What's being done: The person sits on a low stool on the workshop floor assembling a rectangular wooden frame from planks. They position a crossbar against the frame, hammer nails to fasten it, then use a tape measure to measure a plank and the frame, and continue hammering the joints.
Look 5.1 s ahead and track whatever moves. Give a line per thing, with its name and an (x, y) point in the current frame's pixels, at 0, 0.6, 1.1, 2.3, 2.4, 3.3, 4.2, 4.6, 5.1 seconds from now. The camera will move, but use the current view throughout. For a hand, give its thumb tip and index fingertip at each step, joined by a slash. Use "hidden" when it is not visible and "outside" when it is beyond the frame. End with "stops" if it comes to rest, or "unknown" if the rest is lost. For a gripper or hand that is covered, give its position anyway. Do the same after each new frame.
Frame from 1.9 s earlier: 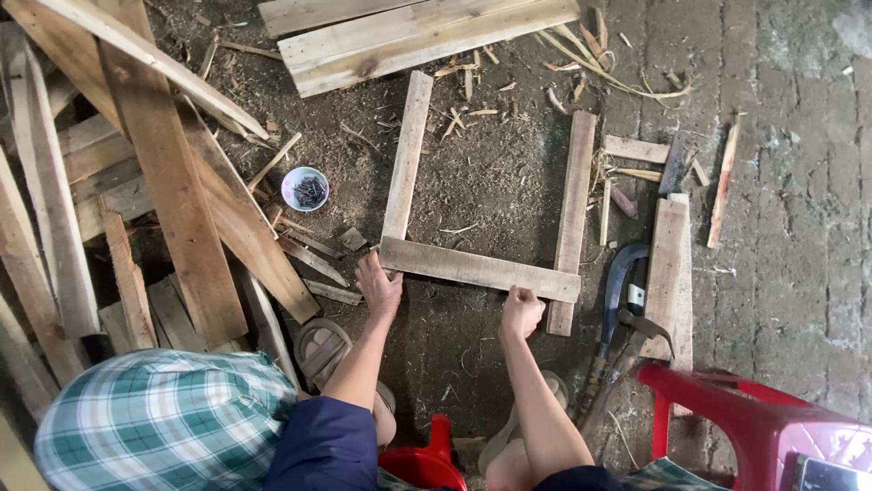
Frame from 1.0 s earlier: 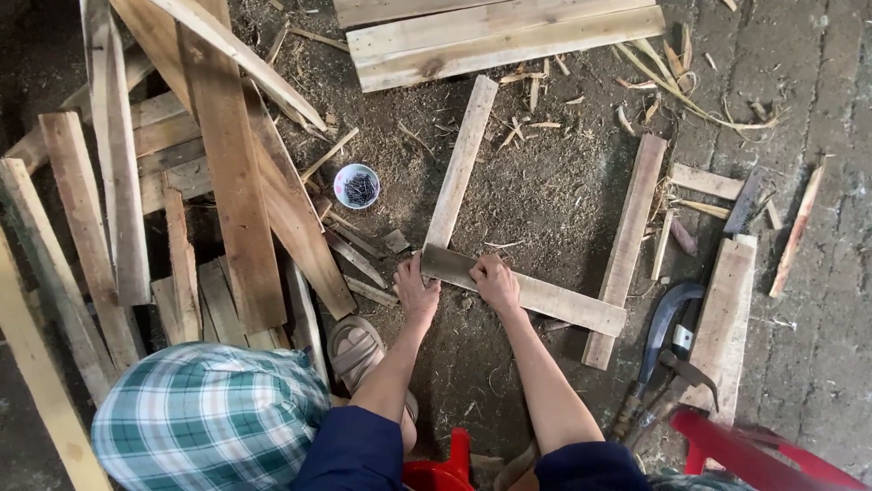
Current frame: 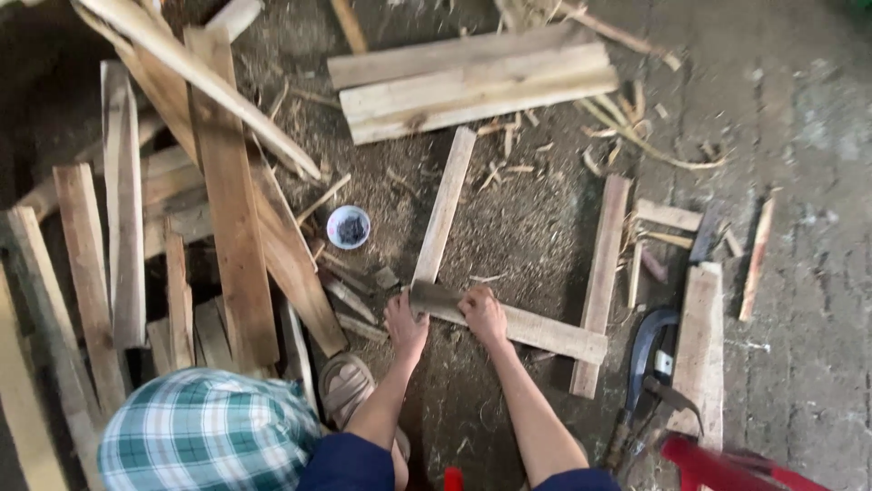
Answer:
claw hammer: (654, 426) (654, 426) (654, 426) (665, 404) (668, 402) (523, 299) (499, 333) (499, 336) (491, 334)
left hand: (427, 314)/(408, 289) (478, 330)/(485, 309) (498, 339)/(508, 329) (439, 309)/(439, 308) (431, 302)/(430, 299) (429, 282)/(427, 285) (428, 291)/(429, 287) stops
right hand: (460, 305)/(463, 306) (496, 322)/(498, 318) (503, 333)/(503, 335) (636, 430)/(659, 440) (636, 432)/(659, 441) (519, 330)/(531, 329) (509, 373)/(523, 353) (496, 360)/(514, 356) (490, 355)/(513, 359)

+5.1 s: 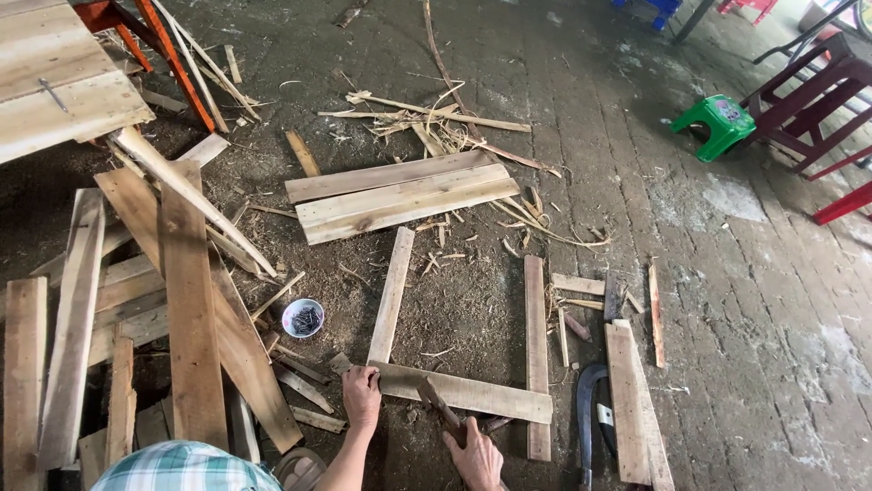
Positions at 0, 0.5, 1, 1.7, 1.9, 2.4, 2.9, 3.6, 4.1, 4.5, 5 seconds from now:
claw hammer: (443, 411) (445, 409) (446, 410) (445, 410) (447, 408) (446, 409) (446, 409) (446, 408) (442, 401) (414, 400) (400, 384)
right hand: (445, 432)/(468, 432) (447, 434)/(465, 430) (447, 433)/(467, 429) (444, 430)/(462, 428) (446, 429)/(464, 426) (446, 429)/(463, 424) (448, 427)/(462, 422) (447, 427)/(463, 419) (446, 420)/(456, 420) (423, 419)/(433, 414) (412, 399)/(421, 404)

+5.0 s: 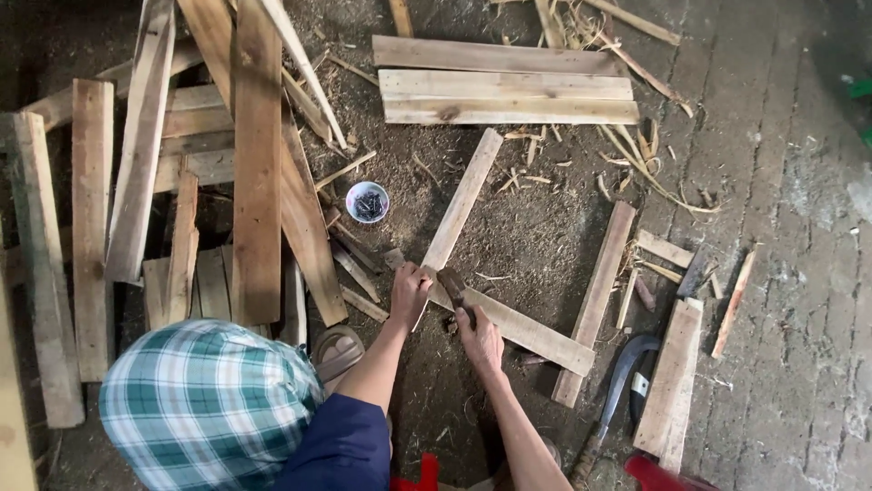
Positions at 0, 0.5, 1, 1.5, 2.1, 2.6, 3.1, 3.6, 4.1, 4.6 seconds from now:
claw hammer: (458, 296) (454, 291) (449, 296) (452, 291) (467, 312) (474, 323) (469, 340) (472, 345) (469, 339) (472, 333)
left hand: (433, 285)/(429, 285) (430, 284)/(427, 286) (430, 282)/(428, 283) (429, 282)/(425, 284) (431, 279)/(433, 276) (431, 279)/(430, 281) (433, 277)/(429, 282) (429, 279)/(430, 277) (430, 278)/(429, 278) (421, 282)/(434, 262)
right hand: (458, 310)/(463, 316) (458, 305)/(460, 305) (451, 307)/(453, 313) (449, 304)/(452, 309) (469, 327)/(472, 324) (476, 338)/(478, 340) (470, 351)/(472, 356) (474, 359)/(480, 362) (471, 352)/(476, 355) (474, 349)/(485, 346)

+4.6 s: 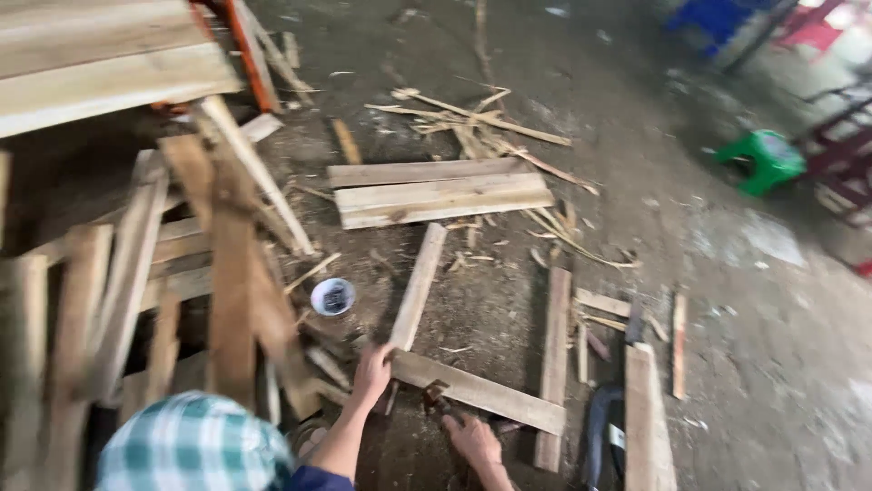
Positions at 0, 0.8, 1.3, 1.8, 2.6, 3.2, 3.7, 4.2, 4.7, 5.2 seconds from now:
left hand: (386, 364)/(394, 343) (457, 303)/(523, 275) (261, 155)/(256, 105) (405, 408)/(436, 406) (376, 361)/(373, 324) (376, 373)/(366, 344) (379, 375)/(371, 353) (380, 376)/(375, 351) (387, 372)/(385, 345) (394, 362)/(394, 351)
right hand: (446, 420)/(459, 418) (439, 419)/(449, 423) (443, 414)/(454, 413) (443, 410)/(457, 414) (442, 406)/(453, 411) (443, 405)/(453, 408) (441, 404)/(454, 404) (442, 402)/(455, 403) (441, 404)/(454, 405) (436, 407)/(450, 411)

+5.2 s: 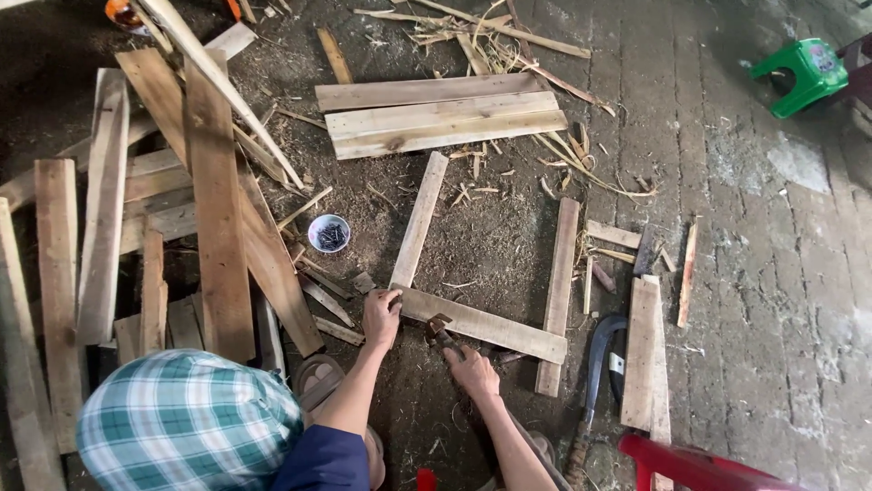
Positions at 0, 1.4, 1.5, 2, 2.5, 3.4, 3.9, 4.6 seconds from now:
claw hammer: (446, 340) (429, 326) (425, 330) (424, 318) (421, 318) (451, 319) stops
left hand: (401, 304)/(401, 293) (400, 295)/(394, 298) (396, 303)/(391, 303) (404, 311)/(394, 305) (401, 310)/(399, 313) (341, 216)/(331, 186) (393, 316)/(403, 303) (397, 300)/(399, 306)
right hand: (446, 349)/(459, 352) (432, 335)/(442, 340) (429, 337)/(436, 337) (426, 331)/(429, 337) (425, 331)/(429, 331) (449, 331)/(451, 343) (458, 333)/(454, 343) (457, 331)/(458, 345)

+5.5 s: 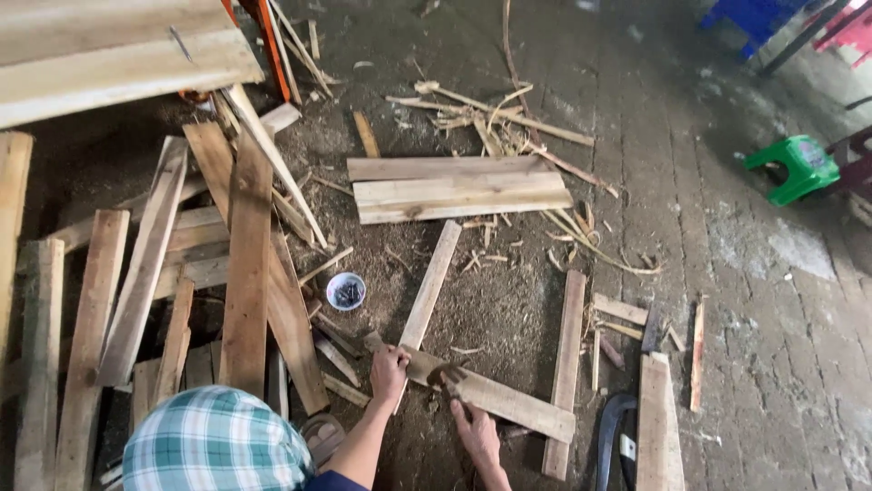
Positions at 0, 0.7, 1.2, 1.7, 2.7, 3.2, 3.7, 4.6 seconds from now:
claw hammer: (455, 391) (443, 421) (434, 421) stops
small metal nail: hidden hidden hidden hidden hidden (401, 358) (402, 359) (365, 336)
left hand: (408, 356)/(408, 360) (401, 362)/(404, 364) (403, 359)/(403, 359) (403, 358)/(405, 359) (405, 359)/(407, 357) (406, 359)/(408, 357) (407, 358)/(408, 358) (365, 344)/(350, 313)
right hand: (455, 404)/(460, 407) (442, 429)/(455, 427) (438, 431)/(454, 432) (437, 429)/(453, 436) (436, 427)/(450, 429) (436, 427)/(451, 429) (438, 429)/(452, 433) (433, 427)/(449, 424)

